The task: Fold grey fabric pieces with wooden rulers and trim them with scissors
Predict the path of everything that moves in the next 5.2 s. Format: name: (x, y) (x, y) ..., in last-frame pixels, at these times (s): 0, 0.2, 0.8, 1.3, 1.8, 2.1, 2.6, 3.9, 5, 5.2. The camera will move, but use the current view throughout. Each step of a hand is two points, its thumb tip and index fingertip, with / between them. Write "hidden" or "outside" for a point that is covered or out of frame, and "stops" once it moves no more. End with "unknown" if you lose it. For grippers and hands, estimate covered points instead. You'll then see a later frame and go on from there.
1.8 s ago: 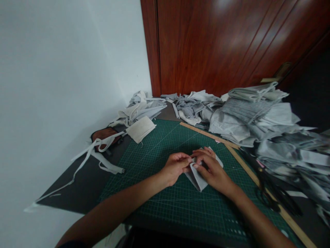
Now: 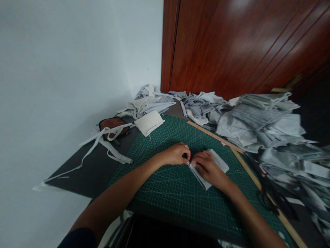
folded light grey fabric piece: (208, 169) (208, 170) (209, 170) (206, 164) (205, 165) (205, 167) (204, 166) (195, 149) (194, 148) (193, 147)
left hand: (188, 164)/(188, 163) (187, 164)/(188, 162) (191, 153)/(192, 153) (202, 151)/(200, 152) (203, 152)/(200, 154) (203, 153)/(201, 155) (205, 160)/(202, 155) (186, 133)/(181, 134) (184, 132)/(179, 133) (184, 131)/(179, 133)
right hand: (193, 164)/(190, 166) (192, 163)/(190, 166) (194, 162)/(192, 164) (201, 154)/(199, 153) (203, 153)/(200, 154) (203, 155)/(200, 155) (202, 154)/(200, 155) (205, 151)/(214, 142) (213, 146)/(215, 147) (212, 145)/(215, 146)

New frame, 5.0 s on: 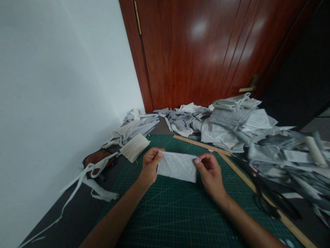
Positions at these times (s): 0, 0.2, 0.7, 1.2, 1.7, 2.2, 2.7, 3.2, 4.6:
folded light grey fabric piece: (177, 167) (176, 166) (182, 173) (188, 176) (189, 171) (183, 175) (183, 178) (179, 176) (179, 173)
left hand: (163, 153)/(161, 154) (163, 153)/(161, 154) (176, 165)/(177, 166) (181, 175)/(185, 176) (176, 166)/(175, 164) (174, 164)/(173, 167) (172, 168)/(171, 169) (168, 163)/(167, 165) (165, 160)/(164, 162)
right hand: (195, 159)/(198, 160) (194, 159)/(198, 159) (181, 183)/(188, 154) (177, 187)/(185, 165) (172, 217)/(165, 218) (196, 164)/(202, 151) (196, 164)/(194, 160) (194, 164)/(199, 161) (197, 165)/(195, 164)

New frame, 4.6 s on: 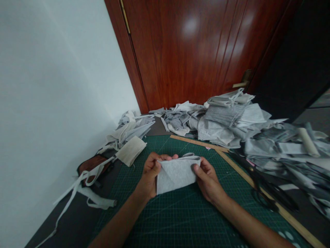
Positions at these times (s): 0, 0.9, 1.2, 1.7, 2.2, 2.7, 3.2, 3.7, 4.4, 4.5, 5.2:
folded light grey fabric piece: (177, 175) (182, 170) (182, 169) (183, 176) (189, 182) (186, 176) (183, 173) (181, 168) (182, 175) (182, 176) (184, 173)
left hand: (161, 163)/(160, 165) (163, 160)/(161, 163) (164, 160)/(162, 162) (173, 173)/(173, 172) (192, 205)/(192, 211) (187, 194)/(189, 199) (187, 192)/(187, 197) (179, 181)/(186, 183) (189, 201)/(194, 202) (187, 201)/(195, 202) (185, 203)/(197, 203)
right hand: (194, 165)/(193, 164) (199, 160)/(203, 163) (197, 158)/(203, 149) (197, 161)/(194, 161) (195, 169)/(189, 170) (202, 169)/(190, 162) (194, 173)/(183, 166) (189, 171)/(184, 167) (193, 177)/(188, 171) (192, 168)/(188, 168) (198, 167)/(196, 170)

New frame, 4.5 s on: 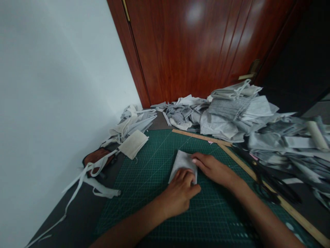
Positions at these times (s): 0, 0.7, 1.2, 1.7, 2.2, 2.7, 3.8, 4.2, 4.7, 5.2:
folded light grey fabric piece: (184, 168) (185, 166) (184, 166) (181, 167) (180, 173) (181, 172) (181, 177) (181, 177) (182, 179) (181, 180)
left hand: (188, 192)/(196, 193) (186, 194)/(198, 194) (181, 191)/(193, 195) (182, 193)/(189, 197) (175, 199)/(172, 200) (180, 189)/(181, 193) (192, 186)/(182, 182) (192, 187)/(182, 175) (193, 188)/(181, 172) (194, 189)/(181, 174)
right hand: (193, 161)/(189, 161) (199, 160)/(198, 163) (198, 166)/(191, 167) (193, 166)/(191, 170) (189, 176)/(187, 177) (189, 177)/(189, 179) (190, 159)/(191, 158) (192, 146)/(184, 156) (184, 154)/(179, 163) (173, 162)/(176, 162)

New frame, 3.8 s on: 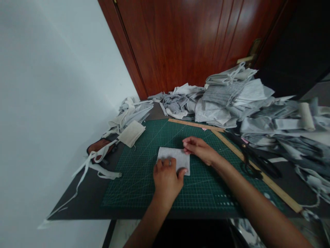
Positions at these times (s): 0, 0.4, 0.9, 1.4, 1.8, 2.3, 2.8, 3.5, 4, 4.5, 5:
left hand: (183, 167)/(174, 165) (183, 169)/(175, 159) (184, 169)/(174, 157) (185, 170)/(174, 158) (186, 171)/(175, 159) (187, 172)/(174, 159) (186, 172)/(175, 161) (186, 171)/(175, 160) (186, 170)/(175, 156) (184, 170)/(175, 156) (185, 174)/(177, 158)
right hand: (182, 144)/(182, 144) (185, 133)/(177, 142) (175, 140)/(172, 148) (167, 149)/(169, 148) (157, 144)/(159, 149) (161, 144)/(160, 142) (164, 153)/(165, 151) (164, 148)/(165, 148) (180, 150)/(185, 152) (181, 150)/(183, 152) (188, 159)/(178, 153)

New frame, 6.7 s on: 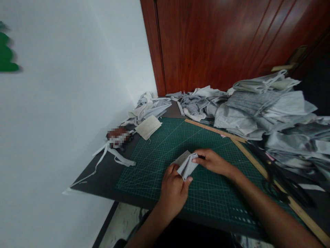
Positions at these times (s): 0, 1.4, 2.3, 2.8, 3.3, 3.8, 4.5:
left hand: (189, 177)/(189, 177) (199, 203)/(182, 170) (202, 204)/(190, 174) (200, 214)/(189, 181) (201, 220)/(189, 183) (179, 180)/(174, 169) (180, 163)/(178, 164)
right hand: (192, 160)/(193, 164) (188, 156)/(186, 152) (187, 167)/(188, 167) (186, 159)/(187, 160) (181, 159)/(179, 162) stops

